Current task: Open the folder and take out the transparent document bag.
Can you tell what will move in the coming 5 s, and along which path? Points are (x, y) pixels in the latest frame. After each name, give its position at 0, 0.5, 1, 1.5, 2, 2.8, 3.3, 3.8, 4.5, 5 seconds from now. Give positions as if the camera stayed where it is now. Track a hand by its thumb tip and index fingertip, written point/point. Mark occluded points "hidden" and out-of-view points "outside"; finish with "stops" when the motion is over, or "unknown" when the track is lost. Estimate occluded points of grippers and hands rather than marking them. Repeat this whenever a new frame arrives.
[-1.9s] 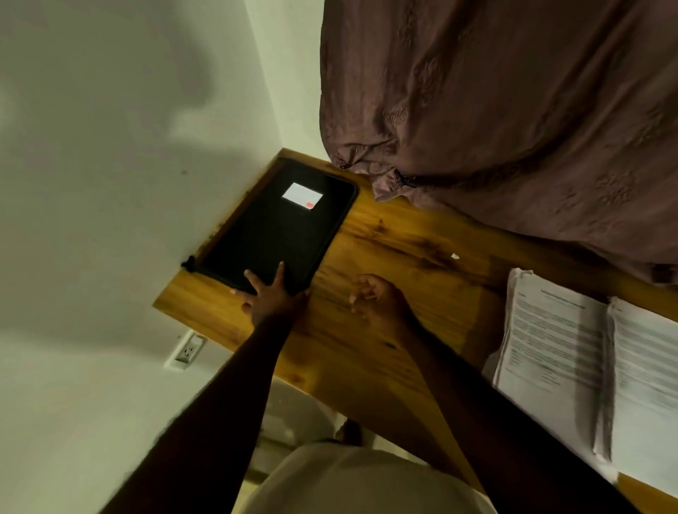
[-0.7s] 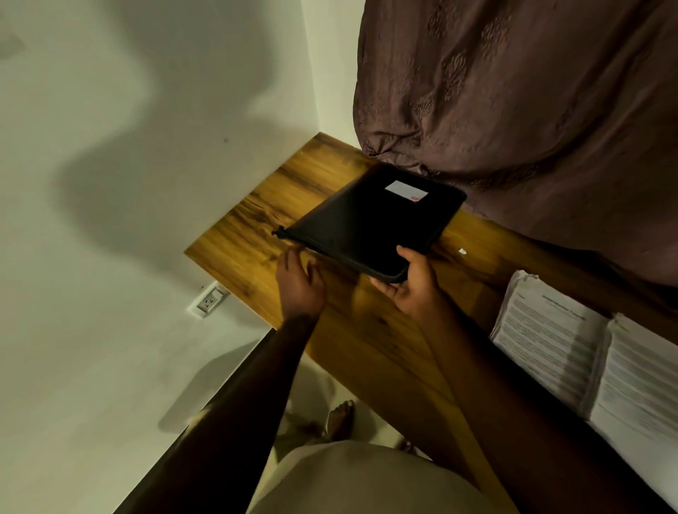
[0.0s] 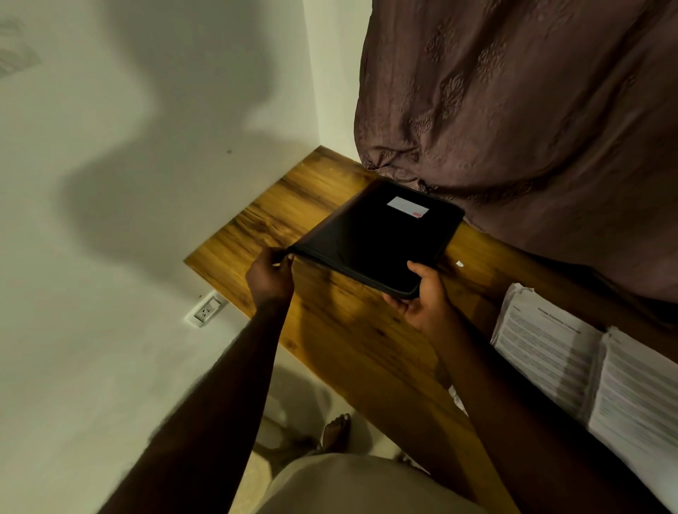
black zippered folder: (379, 235) (366, 246) (337, 273) (333, 284) (332, 280) (352, 260) (355, 263) (362, 247) (358, 241) (359, 251)
left hand: (289, 254)/(284, 249) (310, 261)/(315, 270) (264, 279)/(270, 279) (255, 273)/(264, 273) (254, 271)/(262, 269) (283, 277)/(276, 268) (281, 280)/(283, 277) (300, 274)/(299, 273) (306, 269)/(307, 275) (348, 322)/(356, 327)
right hand: (403, 265)/(399, 273) (365, 282)/(365, 283) (433, 243)/(429, 250) (402, 237)/(398, 226) (407, 239)/(409, 241) (449, 264)/(449, 255) unknown

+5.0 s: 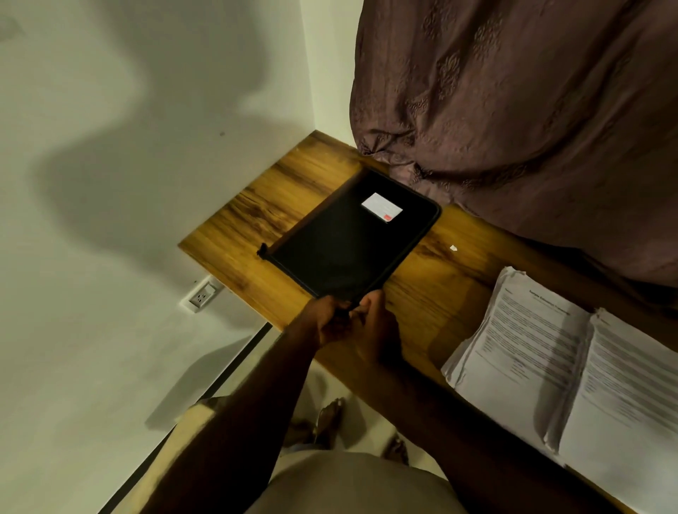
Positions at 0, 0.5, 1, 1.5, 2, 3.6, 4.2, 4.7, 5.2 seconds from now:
black zippered folder: (353, 235) (354, 236) (351, 236) (350, 239) (363, 240) (332, 235) (341, 238) stops
transparent plastic document sleeve: hidden hidden hidden hidden hidden (382, 236) (388, 237) (318, 217) (299, 227)
left hand: (342, 305)/(350, 310) (355, 319)/(343, 323) (334, 309)/(314, 300) (296, 291)/(289, 283) (286, 275)/(271, 256) (293, 272)/(301, 285) (329, 252)/(325, 272) (301, 221)/(314, 236) (287, 251)/(285, 255)
right hand: (358, 311)/(362, 307) (360, 301)/(366, 299) (343, 297)/(348, 304) (360, 297)/(360, 301) (370, 270)/(374, 280) (382, 271)/(403, 252) (386, 261)/(392, 229) (298, 260)/(304, 216) (300, 279)/(299, 246)

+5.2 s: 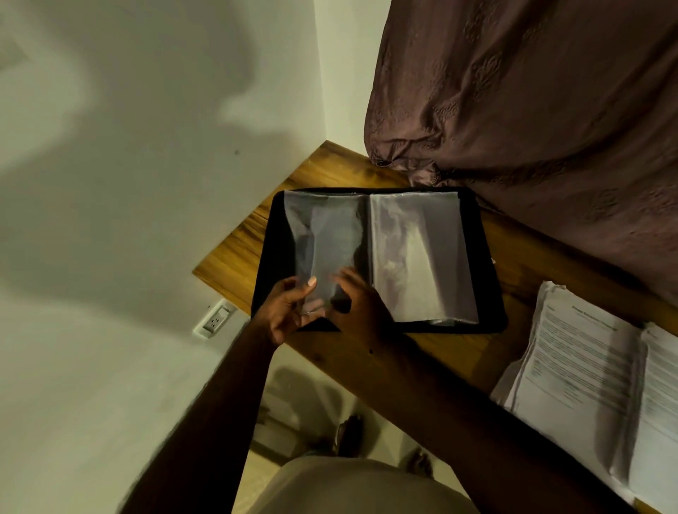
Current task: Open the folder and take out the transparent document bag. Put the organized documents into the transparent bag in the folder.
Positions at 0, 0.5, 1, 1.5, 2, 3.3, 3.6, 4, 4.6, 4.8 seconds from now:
transparent plastic document sleeve: (328, 252) (323, 253) (322, 253) (321, 254) (334, 249) (369, 251) (416, 247) (423, 259) (429, 265) (429, 265)
left hand: (321, 281)/(313, 282) (299, 296)/(298, 301) (310, 286)/(304, 297) (300, 233)/(294, 238) (326, 227)/(319, 227) (386, 202)/(389, 174) (395, 182)/(391, 174) (446, 206)/(444, 190) (559, 317)/(551, 303) (555, 325)/(539, 306)
right hand: (333, 309)/(330, 273) (334, 313)/(336, 315) (313, 302)/(318, 292) (316, 298)/(313, 291) (347, 162)/(352, 178) (395, 181)/(391, 179) (439, 163)/(432, 169) (551, 271)/(552, 265) (586, 343)/(590, 330) (588, 352)/(589, 337)

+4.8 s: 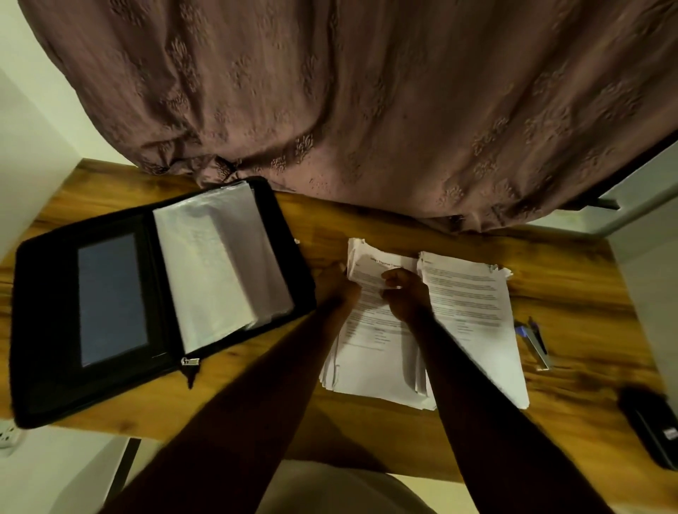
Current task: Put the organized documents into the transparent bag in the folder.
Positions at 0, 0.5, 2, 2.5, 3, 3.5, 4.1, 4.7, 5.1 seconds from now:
transparent plastic document sleeve: (222, 266) (222, 266) (222, 266) (222, 266) (230, 323) (226, 319) (228, 322) (232, 326) (232, 326)
bundle of printed transcript pages: (379, 318) (373, 296) (218, 154) (198, 129) (184, 120) (187, 128) (194, 153) (199, 170) (204, 176)
left hand: (354, 282)/(342, 269) (343, 255)/(338, 254) (209, 284)/(195, 261) (181, 270)/(183, 260) (215, 245)/(215, 237) (209, 245)/(211, 242) (221, 244)/(216, 244) (195, 257)/(181, 253) (181, 254)/(176, 253)
right hand: (384, 294)/(381, 281) (388, 273)/(406, 265) (261, 174)/(262, 152) (233, 151)/(250, 140) (219, 151)/(231, 139) (224, 158)/(228, 145) (224, 177)/(232, 168) (224, 184)/(232, 173) (230, 192)/(229, 182)

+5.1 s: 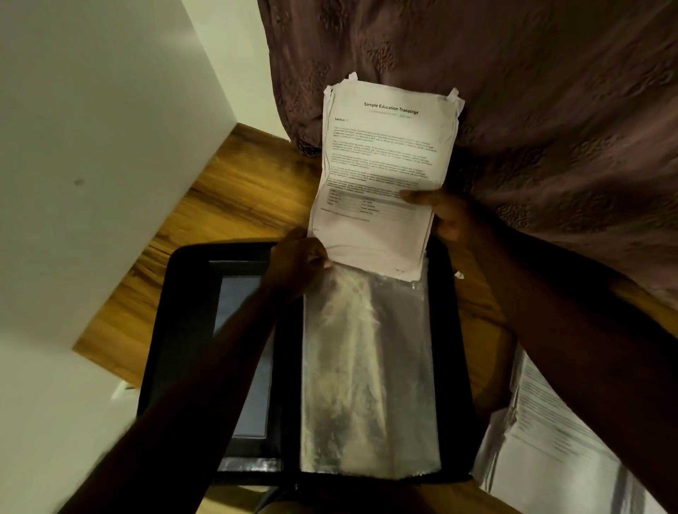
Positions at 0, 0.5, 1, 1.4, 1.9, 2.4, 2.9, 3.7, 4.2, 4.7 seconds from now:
bundle of printed transcript pages: (381, 180) (381, 181) (376, 182) (380, 177) (387, 182) (377, 192) (377, 186) (372, 189) (365, 194) (358, 194)
left hand: (328, 262)/(323, 260) (318, 263)/(317, 257) (318, 270)/(316, 262) (319, 250)/(316, 229) (324, 233)/(321, 219) (322, 247)/(316, 219) (317, 228)/(314, 232) (314, 254)/(312, 245) (324, 246)/(307, 253) (320, 231)/(312, 224)
right hand: (399, 199)/(394, 184) (398, 202)/(391, 183) (396, 203)/(387, 184) (400, 201)/(391, 178) (399, 220)/(398, 196) (397, 221)/(396, 194) (397, 222)/(393, 195) (399, 224)/(388, 197) (394, 226)/(383, 202) (387, 230)/(376, 206)

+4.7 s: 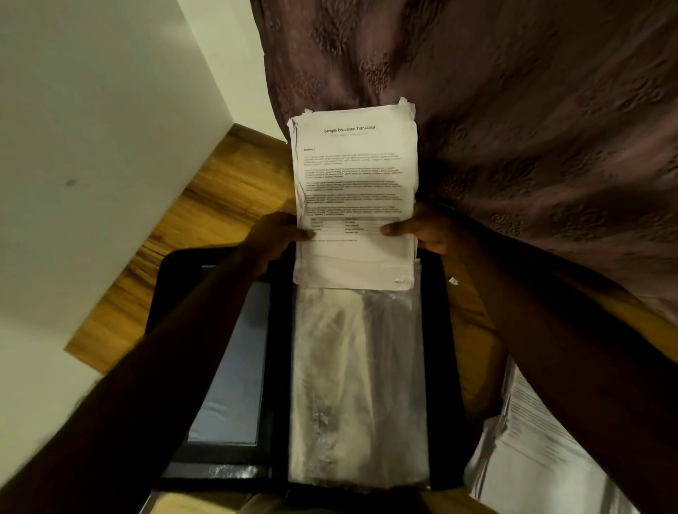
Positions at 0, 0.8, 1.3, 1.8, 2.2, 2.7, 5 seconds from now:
bundle of printed transcript pages: (354, 198) (350, 211) (355, 221) (361, 222) (353, 243) (354, 236) hidden
left hand: (316, 234)/(308, 227) (375, 259)/(365, 255) (408, 244)/(399, 252) (362, 257)/(354, 252) (336, 257)/(335, 253) (424, 256)/(408, 260) (387, 266)/(379, 245)
right hand: (382, 235)/(372, 211) (389, 252)/(382, 233) (399, 250)/(392, 234) (388, 219)/(387, 194) (385, 241)/(377, 219) (380, 206)/(377, 198) unknown

